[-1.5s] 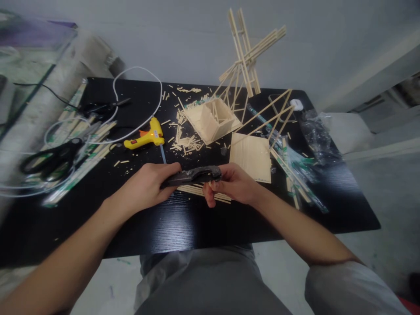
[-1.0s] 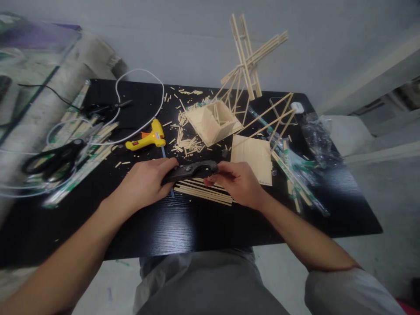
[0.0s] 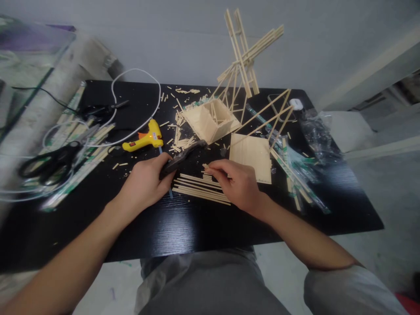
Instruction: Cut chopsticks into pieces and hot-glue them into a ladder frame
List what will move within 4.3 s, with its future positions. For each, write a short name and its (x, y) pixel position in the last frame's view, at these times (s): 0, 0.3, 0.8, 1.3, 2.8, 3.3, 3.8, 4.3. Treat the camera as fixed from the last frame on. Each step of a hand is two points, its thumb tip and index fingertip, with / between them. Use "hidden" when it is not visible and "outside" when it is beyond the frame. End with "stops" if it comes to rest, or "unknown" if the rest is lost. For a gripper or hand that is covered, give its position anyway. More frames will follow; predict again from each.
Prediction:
black cutting pliers: (180, 159) (181, 162) (177, 160) (180, 165) (189, 166) stops
short chopstick piece: (205, 166) (203, 170) (195, 180) (192, 178) (209, 161) hidden hidden hidden
left hand: (174, 170)/(170, 172) (182, 171)/(176, 178) (196, 184)/(193, 180) (196, 183)/(194, 179) (184, 173)/(185, 174) (175, 175)/(177, 163) (176, 177)/(177, 164) (172, 178)/(174, 170)
right hand: (207, 169)/(205, 173) (200, 175)/(201, 179) (192, 186)/(193, 189) (196, 183)/(194, 186) (207, 161)/(206, 163) (206, 165)/(206, 170) stops

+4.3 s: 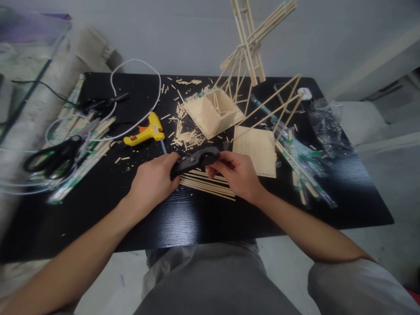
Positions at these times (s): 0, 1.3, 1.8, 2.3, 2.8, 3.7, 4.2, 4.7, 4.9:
black cutting pliers: (192, 161) (193, 162) (194, 161) (194, 161) (193, 161) (193, 162) (175, 146) (172, 141) (177, 145)
left hand: (174, 171)/(176, 164) (177, 173)/(180, 161) (176, 175)/(177, 171) (178, 173)/(180, 163) (178, 172)/(181, 162) (177, 174)/(178, 169) (187, 161)/(180, 172) (189, 159)/(185, 166) (195, 166)/(188, 166)
right hand: (208, 160)/(208, 166) (208, 159)/(209, 164) (208, 160)/(209, 164) (209, 159)/(209, 166) (207, 160)/(208, 167) (207, 161)/(209, 168) (206, 161)/(204, 160) (205, 163)/(208, 159) (207, 158)/(210, 156)

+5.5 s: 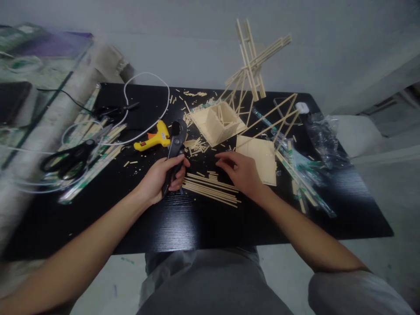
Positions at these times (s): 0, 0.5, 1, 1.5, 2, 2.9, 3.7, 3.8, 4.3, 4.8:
black cutting pliers: (175, 151) (175, 151) (174, 150) (176, 151) (177, 151) (175, 147) (181, 153) (181, 153) (179, 152) (184, 155)
left hand: (186, 156)/(188, 166) (186, 157)/(188, 165) (188, 158)/(187, 166) (189, 159)/(188, 166) (190, 159)/(189, 167) (189, 159)/(186, 165) (173, 167)/(172, 161) (173, 167)/(172, 161) (178, 165)/(177, 164) (180, 168)/(180, 165)
right hand: (216, 162)/(215, 158) (214, 166)/(209, 163) (214, 172)/(208, 169) (210, 175)/(203, 170) (205, 177)/(200, 171) (200, 175)/(202, 174) (214, 165)/(214, 169) (214, 165)/(214, 171) (247, 171)/(246, 174) (294, 174)/(293, 172)

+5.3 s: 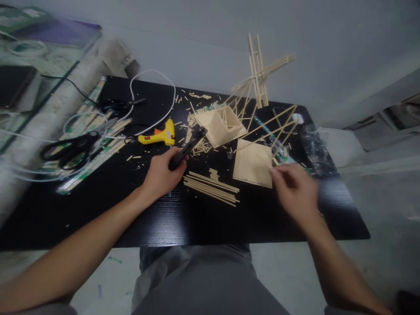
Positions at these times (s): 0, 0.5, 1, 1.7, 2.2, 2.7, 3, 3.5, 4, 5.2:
black cutting pliers: (186, 150) (191, 155) (187, 155) (187, 161) (187, 160) (189, 160) (188, 160) (190, 158) (190, 158) (188, 154)
long wooden chopstick: (274, 161) (226, 159) (219, 159) stops
right hand: (272, 171)/(271, 175) (231, 165)/(223, 159) (222, 166)/(214, 167) (221, 166)/(214, 166) (220, 165)/(213, 166) (216, 167)/(215, 168) (214, 169)/(214, 170) (216, 166)/(216, 168) (213, 170)/(216, 169) (222, 165)/(219, 161)

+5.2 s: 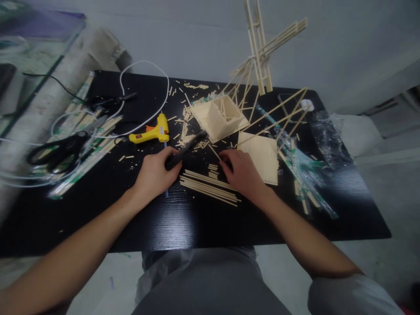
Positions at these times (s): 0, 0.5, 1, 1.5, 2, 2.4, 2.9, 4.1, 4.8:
black cutting pliers: (184, 151) (178, 148) (177, 150) (176, 150) (164, 139) (154, 132) (135, 127) (138, 126) (135, 123)
long wooden chopstick: (218, 157) (219, 157) (221, 159) (225, 153) (198, 166) (195, 163) (187, 156) (180, 166) (185, 163)
left hand: (180, 160)/(180, 159) (178, 157)/(177, 157) (177, 157)/(176, 156) (178, 157)/(178, 157) (185, 156)/(181, 158) (178, 148)/(173, 151) (165, 137)/(155, 151) (165, 143)/(160, 151) (163, 139)/(158, 147)
right hand: (222, 162)/(218, 157) (224, 162)/(221, 160) (223, 163)/(225, 163) (226, 157)/(225, 161) (210, 176)/(210, 178) (211, 172)/(212, 178) (215, 166)/(217, 170) (212, 165)/(210, 163) (209, 156)/(205, 157)

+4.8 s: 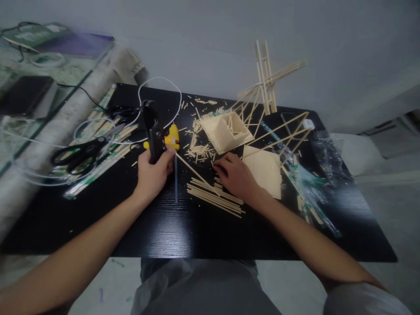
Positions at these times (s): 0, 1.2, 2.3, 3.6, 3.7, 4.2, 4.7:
black cutting pliers: (154, 134) (177, 146) (176, 145) (187, 156) (190, 157) (189, 154) (194, 159)
long wooden chopstick: (195, 172) (218, 176) hidden hidden hidden hidden hidden
short chopstick piece: hidden hidden (213, 167) (210, 168) (210, 169) (207, 170) (204, 177)
left hand: (176, 149)/(171, 155) (193, 159)/(193, 164) (193, 159)/(189, 164) (198, 169)/(195, 173) (201, 171)/(198, 177) (203, 173)/(201, 177) (207, 178)/(202, 182)
right hand: (215, 166)/(212, 167) (229, 191)/(227, 190) (222, 174)/(220, 173) (208, 169)/(206, 170) (207, 169)/(206, 169) (202, 174)/(205, 169) (203, 178)/(207, 175)

